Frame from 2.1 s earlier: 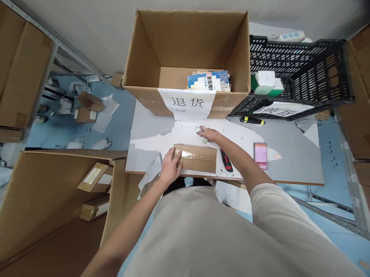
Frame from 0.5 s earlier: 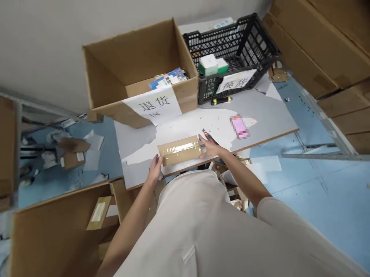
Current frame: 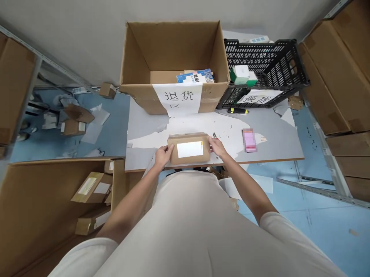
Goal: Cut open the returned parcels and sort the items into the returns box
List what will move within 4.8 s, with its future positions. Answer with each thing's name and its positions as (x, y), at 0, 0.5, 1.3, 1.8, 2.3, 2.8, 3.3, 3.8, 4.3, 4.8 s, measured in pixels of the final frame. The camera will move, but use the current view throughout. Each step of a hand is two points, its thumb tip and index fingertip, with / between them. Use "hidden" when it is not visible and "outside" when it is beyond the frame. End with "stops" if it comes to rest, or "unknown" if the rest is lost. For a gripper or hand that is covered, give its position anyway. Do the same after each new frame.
small taped cardboard parcel: (189, 149) (189, 145) (192, 144) (193, 144) (191, 148) (191, 146) (191, 146) (190, 143) stops
red and black utility knife: (214, 137) (214, 137) (214, 137) (214, 137) (214, 137) (214, 137) (214, 137) (218, 143) (207, 130) (188, 139)
right hand: (207, 140)/(205, 140) (208, 151)/(206, 144) (209, 139)/(208, 144) (214, 141)/(209, 141) (208, 144)/(206, 146) (211, 150)/(208, 144) (208, 145)/(206, 145) (217, 144)/(219, 140) (209, 139)/(205, 127) (193, 141)/(181, 139)

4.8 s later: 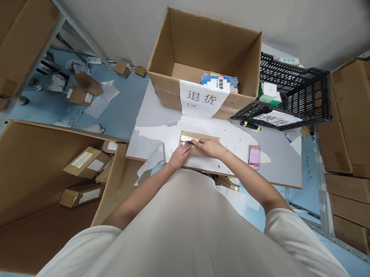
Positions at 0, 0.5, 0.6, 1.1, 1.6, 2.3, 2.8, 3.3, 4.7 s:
red and black utility knife: (198, 142) (213, 144) (228, 145) (242, 150) (242, 150) (242, 152) (248, 162) (235, 144) (237, 144)
left hand: (191, 154)/(194, 151) (191, 153)/(194, 150) (191, 153)/(194, 149) (196, 155)/(197, 140) (197, 154)/(196, 133) (197, 155)/(197, 135) (197, 156)/(197, 135) (182, 139)/(182, 139) (185, 144)/(180, 131)
right hand: (204, 146)/(192, 141) (218, 148)/(209, 145) (231, 150)/(220, 147) (237, 158)/(236, 150) (231, 157)/(231, 149) (232, 162)/(228, 154) (237, 169)/(237, 161) (225, 144)/(225, 144) (226, 149)/(225, 146)

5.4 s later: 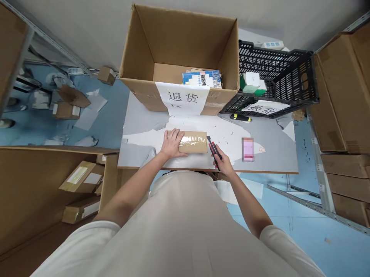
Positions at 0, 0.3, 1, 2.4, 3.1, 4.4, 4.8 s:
red and black utility knife: (214, 150) (216, 153) (214, 168) hidden (211, 143) (222, 149) (220, 152)
left hand: (187, 154)/(184, 133) (187, 154)/(184, 133) (187, 154)/(184, 134) (175, 161)/(170, 151) (178, 154)/(177, 147) (183, 154)/(186, 152) (188, 158)/(187, 142)
right hand: (215, 154)/(217, 145) (217, 157)/(215, 147) (213, 172)/(212, 160) unknown

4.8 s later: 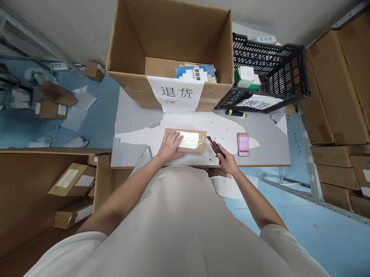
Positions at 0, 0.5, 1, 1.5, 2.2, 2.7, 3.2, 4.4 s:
red and black utility knife: (216, 148) (215, 149) (221, 158) (201, 140) (212, 147) (213, 144) (211, 148) (212, 151)
left hand: (184, 155)/(183, 138) (185, 153)/(185, 131) (188, 147)/(182, 126) (177, 150)/(174, 140) (176, 135)/(169, 129) (180, 148)/(179, 131) (184, 153)/(181, 131) (169, 151)/(169, 148)
right hand: (219, 153)/(219, 143) (217, 156)/(215, 146) (220, 163)/(219, 155) (199, 143)/(199, 141) (211, 147)/(210, 147) (212, 146)/(213, 141) (211, 153)/(210, 144) (201, 139)/(202, 129)

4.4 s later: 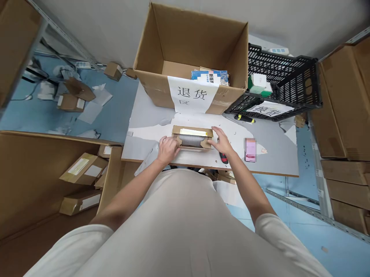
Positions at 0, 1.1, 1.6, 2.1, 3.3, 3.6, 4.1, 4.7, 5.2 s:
small taped cardboard parcel: (192, 139) (192, 143) (192, 141) (202, 134) stops
white foam wrapping sheet: (192, 142) (192, 142) (186, 137) (174, 131) (163, 110) (148, 114) (138, 119) (153, 132) (143, 134)
book with colorful cover: hidden hidden hidden hidden (165, 113) (160, 116) (170, 119) (189, 118) (182, 124)
left hand: (180, 147)/(179, 145) (183, 155)/(179, 137) (184, 153)/(177, 129) (177, 141)/(169, 108) (139, 124)/(135, 104) (132, 122)/(145, 118) (128, 122)/(133, 122) (153, 140)/(147, 127) (154, 143)/(163, 139)
right hand: (211, 139)/(213, 129) (211, 148)/(210, 147) (201, 137)/(198, 136) (186, 117)/(184, 121) (174, 126)/(176, 126) (157, 157)/(155, 148) (177, 128)/(180, 120) (192, 131)/(196, 121) (206, 104)/(204, 97)

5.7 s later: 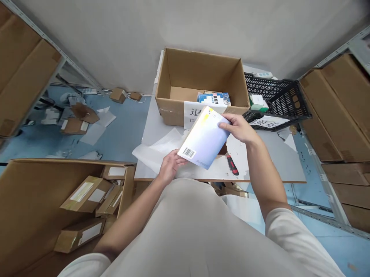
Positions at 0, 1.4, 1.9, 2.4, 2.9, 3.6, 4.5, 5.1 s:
small taped cardboard parcel: (223, 150) (223, 150) (223, 150) (223, 150) (210, 142) (209, 146) (210, 145) (249, 171)
white foam wrapping sheet: (157, 151) (157, 151) (157, 151) (157, 151) (157, 151) (157, 151) (171, 154) (200, 151)
book with colorful cover: (205, 138) (204, 138) (213, 108) (218, 99) stops
left hand: (179, 153)/(187, 152) (184, 154)/(186, 153) (181, 139)/(187, 139) (185, 163)/(182, 157) (194, 162)/(190, 155) (197, 164)/(189, 152) (162, 150)/(159, 151) (212, 173)/(210, 163)
right hand: (219, 125)/(216, 119) (224, 116)/(219, 116) (238, 98)/(233, 95) (239, 96)/(239, 89) (220, 158)/(219, 154) (215, 163)/(222, 151) (218, 162)/(222, 154) (245, 203)/(250, 196)

